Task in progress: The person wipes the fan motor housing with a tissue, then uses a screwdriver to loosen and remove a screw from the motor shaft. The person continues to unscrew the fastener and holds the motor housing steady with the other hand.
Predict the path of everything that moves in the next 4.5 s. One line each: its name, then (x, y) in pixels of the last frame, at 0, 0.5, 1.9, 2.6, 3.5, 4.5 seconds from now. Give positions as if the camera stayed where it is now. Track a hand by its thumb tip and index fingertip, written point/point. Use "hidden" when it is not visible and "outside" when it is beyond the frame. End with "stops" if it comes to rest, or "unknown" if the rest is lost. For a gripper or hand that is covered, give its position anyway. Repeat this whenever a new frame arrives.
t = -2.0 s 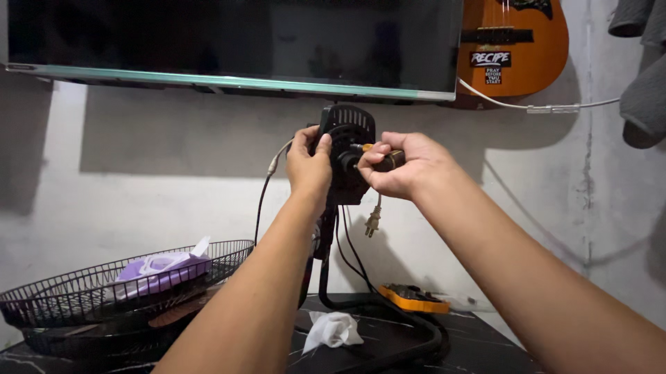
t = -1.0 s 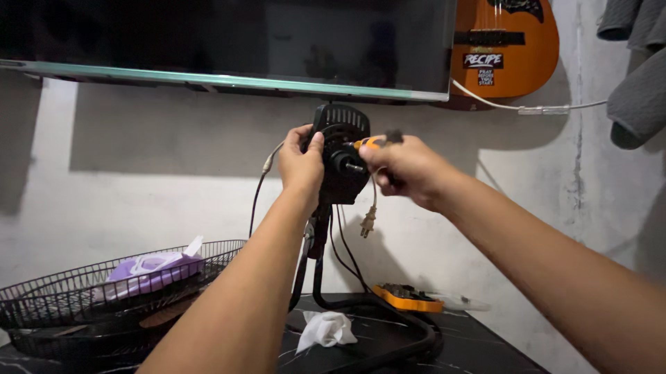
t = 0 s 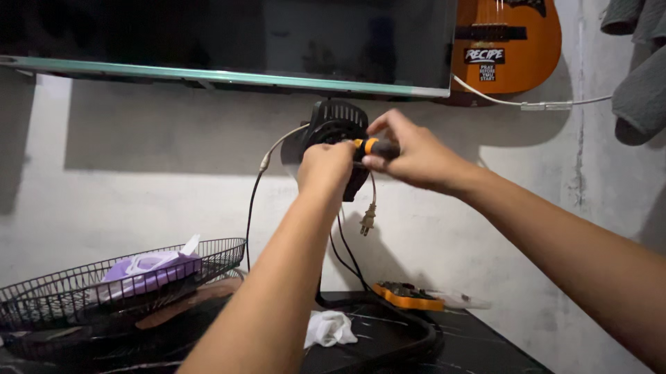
left hand: (349, 144)/(348, 157) (358, 131)/(340, 150) (361, 131)/(348, 145) (297, 123)/(284, 117) (317, 115)/(319, 120) (319, 113)/(324, 119)
right hand: (365, 163)/(372, 134) (358, 151)/(377, 139) (364, 146)/(383, 139) (378, 128)/(380, 140) stops

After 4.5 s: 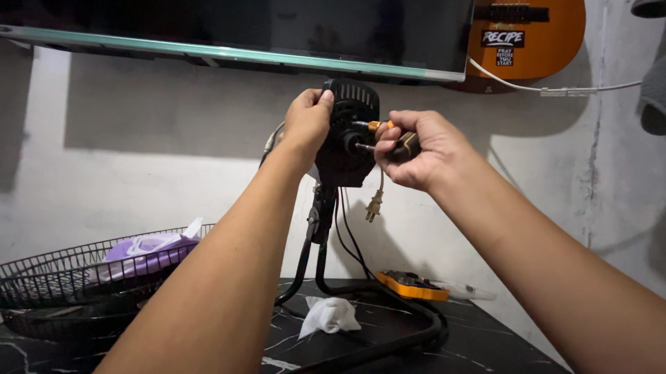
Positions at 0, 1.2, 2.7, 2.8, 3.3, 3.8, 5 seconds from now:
orange and black T-handle screwdriver: (391, 133) (381, 119) (383, 124) (389, 128) (398, 131) (401, 131) (395, 127)
left hand: (329, 92)/(333, 99) (329, 94)/(330, 98) (329, 92)/(336, 98) (330, 93)/(336, 98) (377, 116)/(383, 130) (372, 119)/(372, 130) (374, 106)/(364, 122)
right hand: (390, 113)/(392, 124) (392, 117)/(393, 102) (380, 138)/(380, 123) (393, 146)/(381, 123) (398, 147)/(385, 130) (395, 145)/(401, 94) (429, 143)/(400, 116)

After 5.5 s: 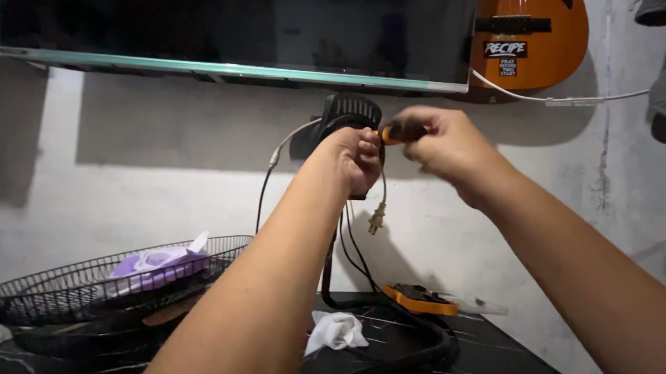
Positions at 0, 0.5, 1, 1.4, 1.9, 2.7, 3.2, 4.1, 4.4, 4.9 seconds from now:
orange and black T-handle screwdriver: (398, 132) (401, 137) (402, 136) (394, 132) (407, 127) (401, 135) (403, 134) (393, 148) (376, 161) (371, 166)
left hand: (373, 130)/(369, 130) (373, 133)/(372, 133) (373, 141)/(367, 138) (372, 132)/(365, 137) (376, 140)/(370, 137) (376, 134)/(369, 139) (328, 144)/(324, 141) (327, 172)/(306, 165) (325, 172)/(307, 168) (325, 173)/(308, 172)
right hand: (410, 153)/(389, 129) (400, 139)/(397, 138) (424, 123)/(407, 139) (400, 150)/(392, 128) (421, 101)/(400, 124) (411, 155)/(405, 126) (416, 149)/(424, 126) (398, 159)/(417, 140) (376, 171)/(394, 152) (368, 171)/(381, 162)

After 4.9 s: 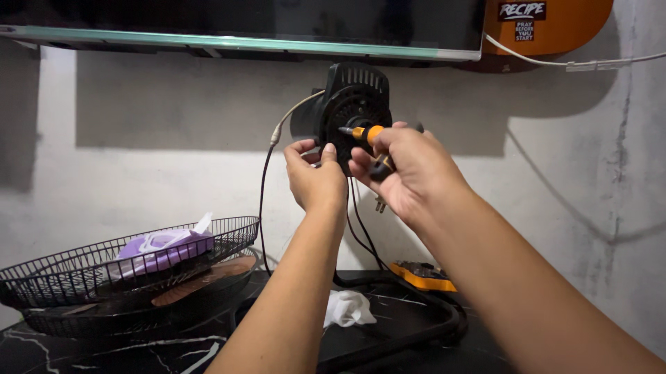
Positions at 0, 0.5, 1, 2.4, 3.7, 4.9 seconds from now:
orange and black T-handle screwdriver: (379, 137) (366, 140) (359, 149) (351, 134) (375, 137) (360, 137)
left hand: (330, 148)/(312, 147) (330, 147)/(311, 147) (329, 148)/(311, 147) (318, 138)/(302, 133) (325, 142)/(312, 134) (343, 129)/(345, 154)
right hand: (376, 143)/(390, 133) (367, 130)/(361, 134) (371, 171)/(358, 164) (336, 140)/(330, 119) (376, 124)/(380, 108) (381, 164)/(367, 175)

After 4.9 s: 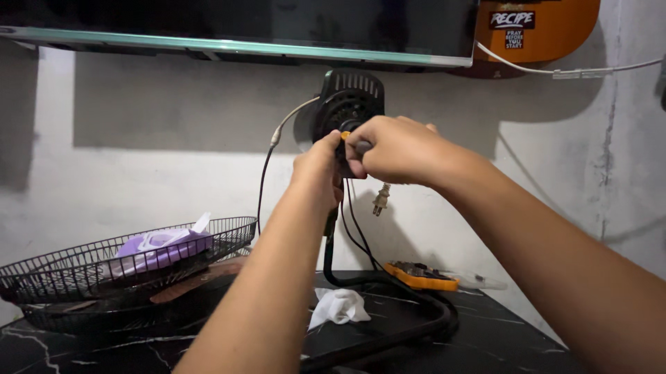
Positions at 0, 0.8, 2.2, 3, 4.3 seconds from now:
orange and black T-handle screwdriver: (354, 140) (336, 136) (335, 137) (316, 135) (314, 121)
left hand: (338, 132)/(340, 156) (331, 125)/(328, 132) (337, 118)/(332, 134) (321, 123)/(325, 129) (327, 113)/(327, 130)
right hand: (374, 166)/(360, 177) (345, 131)/(385, 125) (345, 135)/(343, 137) (322, 160)/(308, 115) (319, 143)/(296, 106)

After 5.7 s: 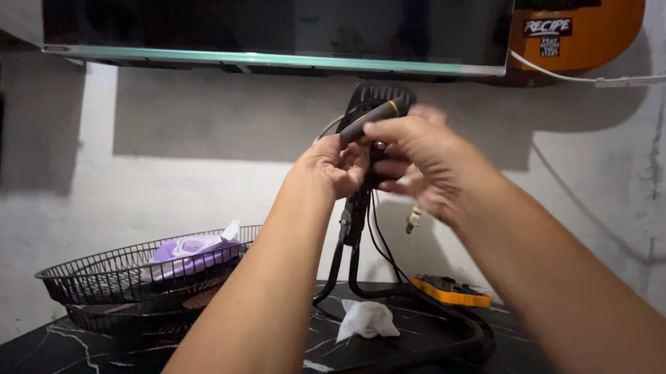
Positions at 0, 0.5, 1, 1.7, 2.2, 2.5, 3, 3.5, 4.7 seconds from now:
orange and black T-handle screwdriver: (367, 123) (365, 124) (353, 126) (360, 127) (371, 157) (405, 201) (438, 168) (429, 162) (444, 151)
left hand: (359, 127)/(357, 137) (356, 127)/(360, 141) (360, 123)/(360, 134) (352, 132)/(358, 144) (350, 143)/(358, 149) (372, 166)/(381, 169) (363, 172)/(343, 174) (365, 179)/(347, 180) (378, 177)/(339, 177)
right hand: (368, 136)/(389, 121) (369, 141)/(355, 135) (357, 120)/(352, 141) (356, 138)/(343, 115) (385, 173)/(357, 153) (400, 212)/(405, 204) (442, 158)/(442, 160) (433, 153)/(432, 155) (445, 138)/(435, 145)

